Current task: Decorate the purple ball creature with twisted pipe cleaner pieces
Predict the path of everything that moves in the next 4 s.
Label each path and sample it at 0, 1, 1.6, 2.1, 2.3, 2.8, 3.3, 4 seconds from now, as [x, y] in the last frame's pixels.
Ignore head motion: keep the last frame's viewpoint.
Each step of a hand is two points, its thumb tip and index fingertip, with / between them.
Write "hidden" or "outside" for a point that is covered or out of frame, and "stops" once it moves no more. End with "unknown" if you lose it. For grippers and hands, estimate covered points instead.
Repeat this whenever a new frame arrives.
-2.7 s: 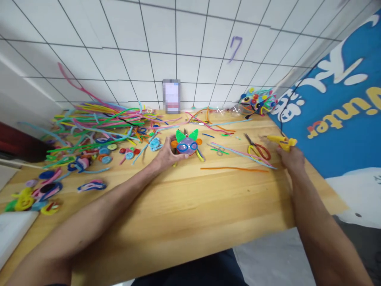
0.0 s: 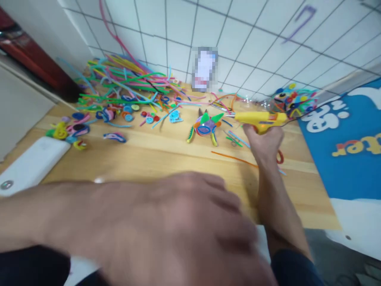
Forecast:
yellow hot glue gun: [262, 119] [240, 119] [237, 123] [230, 124] [229, 124] [227, 124] stops
left hand: [232, 274]/[239, 261] [210, 138]/[209, 117] [207, 141]/[209, 117] stops
right hand: [246, 124]/[250, 127] [232, 126]/[237, 121] [234, 130]/[237, 122] [232, 132]/[232, 123] [232, 132]/[231, 123] [230, 132]/[228, 125] stops

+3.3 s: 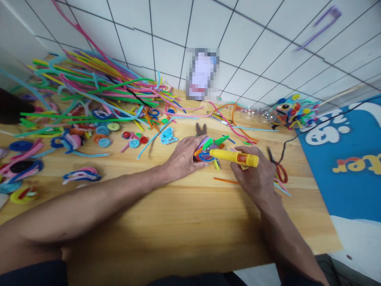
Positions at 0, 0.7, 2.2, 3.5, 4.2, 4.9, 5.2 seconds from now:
yellow hot glue gun: [236, 158] [234, 159] [240, 157] [303, 135] [265, 136] stops
long orange pipe cleaner: [238, 183] [238, 183] [238, 183] [238, 183] [238, 183] [245, 185] [248, 180]
left hand: [207, 164]/[210, 138] [208, 165]/[210, 138] [208, 165]/[209, 137] [206, 161]/[207, 138] [206, 161]/[204, 146] stops
right hand: [237, 159]/[234, 151] [235, 159]/[233, 151] [240, 159]/[237, 150] [276, 137]/[274, 141] [258, 141]/[261, 140] [232, 182]/[230, 181] [237, 174]/[233, 178]

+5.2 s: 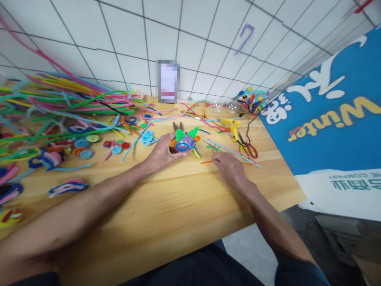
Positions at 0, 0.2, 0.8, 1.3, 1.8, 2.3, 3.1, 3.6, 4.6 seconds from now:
long orange pipe cleaner: [226, 161] [223, 145] [207, 126] [218, 123] [206, 120] [208, 117] [209, 118] [206, 128] [212, 131]
left hand: [187, 153]/[181, 139] [187, 154]/[183, 137] [187, 153]/[184, 133] [187, 153]/[183, 134] [187, 153]/[184, 133] [186, 154]/[185, 133] [178, 142]/[185, 134] stops
right hand: [214, 158]/[212, 162] [222, 145]/[219, 147] [204, 126]/[202, 130] [204, 138]/[205, 143] [194, 134]/[193, 139] [192, 134]/[191, 139] [191, 134]/[190, 139] [192, 135]/[191, 137] [190, 140]/[185, 139]

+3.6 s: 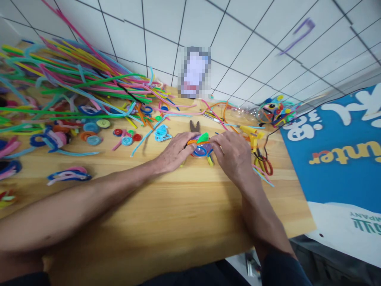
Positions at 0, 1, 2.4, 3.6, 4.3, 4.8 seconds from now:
long orange pipe cleaner: [229, 135] [237, 140] [231, 146] [233, 147] stops
left hand: [195, 145]/[202, 137] [196, 145]/[201, 137] [193, 146]/[202, 138] [189, 155]/[194, 144] [193, 162]/[194, 146] [193, 164]/[195, 145]
right hand: [212, 140]/[210, 142] [210, 146]/[204, 143] [200, 153]/[198, 143] [197, 152]/[197, 142] [197, 152]/[197, 143] [199, 153]/[202, 140]

